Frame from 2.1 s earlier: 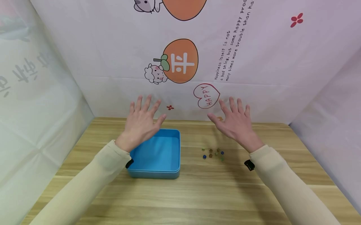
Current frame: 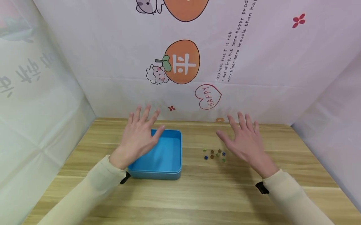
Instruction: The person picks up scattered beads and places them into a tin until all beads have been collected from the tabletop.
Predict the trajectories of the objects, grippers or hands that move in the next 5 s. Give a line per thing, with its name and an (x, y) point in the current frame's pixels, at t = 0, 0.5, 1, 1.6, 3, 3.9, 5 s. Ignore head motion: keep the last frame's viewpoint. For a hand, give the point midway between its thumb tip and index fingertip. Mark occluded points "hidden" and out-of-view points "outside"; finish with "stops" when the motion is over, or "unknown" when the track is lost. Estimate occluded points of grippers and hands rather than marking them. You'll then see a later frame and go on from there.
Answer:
left hand: (165, 119) (165, 123) (162, 129) (154, 136) (139, 161) (139, 161) unknown
right hand: (227, 123) (226, 128) (227, 132) (230, 142) (232, 153) (230, 155) (229, 157)

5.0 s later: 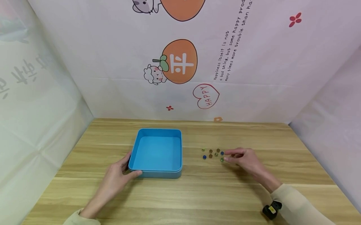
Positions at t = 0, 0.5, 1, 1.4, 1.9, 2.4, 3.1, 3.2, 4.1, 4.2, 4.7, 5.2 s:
green glass bead: (222, 159) (222, 159) (222, 159) (222, 160) (222, 159) (222, 159) (223, 157) (222, 155) (213, 147) (211, 146) (202, 140) (188, 135)
right hand: (227, 156) (227, 158) (227, 159) (226, 160) (225, 160) (225, 160) (226, 157) (226, 156) (217, 147) (216, 146) (206, 141) (192, 136)

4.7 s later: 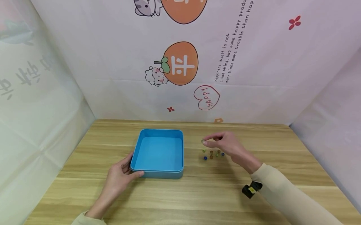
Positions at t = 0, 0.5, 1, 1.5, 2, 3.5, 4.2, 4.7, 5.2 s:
green glass bead: (202, 141) (189, 136) (172, 132) (164, 133) (159, 136) (153, 142) (157, 151) stops
right hand: (207, 142) (193, 137) (176, 133) (167, 134) (162, 137) (157, 140) (177, 136) (203, 140) (218, 142)

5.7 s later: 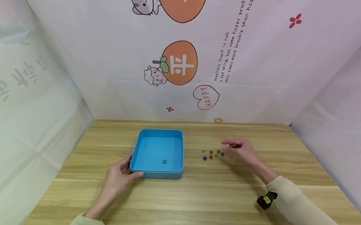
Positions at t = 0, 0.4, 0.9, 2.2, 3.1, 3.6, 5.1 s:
dark blue glass bead: (223, 154) (223, 154) (223, 154) (223, 154) (222, 154) (223, 154) (213, 144)
right hand: (226, 144) (228, 147) (228, 148) (227, 153) (226, 154) (226, 155) (217, 145)

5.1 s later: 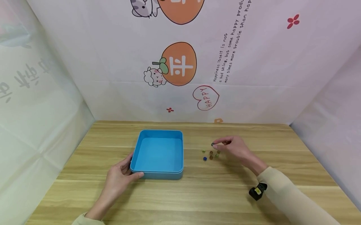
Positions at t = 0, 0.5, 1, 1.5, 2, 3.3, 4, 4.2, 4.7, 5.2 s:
dark blue glass bead: (213, 144) (204, 140) (196, 138) (188, 135) (179, 134) (159, 139) (155, 142) (154, 142) (155, 141) (159, 153)
right hand: (217, 145) (209, 141) (200, 138) (192, 136) (183, 135) (164, 139) (159, 142) (158, 142) (159, 141) (164, 134)

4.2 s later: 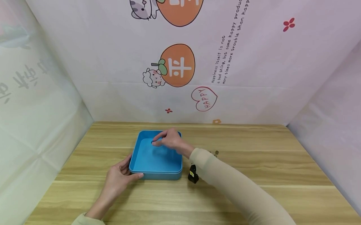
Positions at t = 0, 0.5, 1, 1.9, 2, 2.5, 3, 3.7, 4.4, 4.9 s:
dark blue glass bead: (153, 142) (154, 141) (159, 153) (159, 153) (159, 153) (159, 153) (159, 153) hidden hidden hidden
right hand: (156, 143) (157, 142) (163, 135) (200, 140) (203, 141) (215, 144) (222, 145) (221, 146) stops

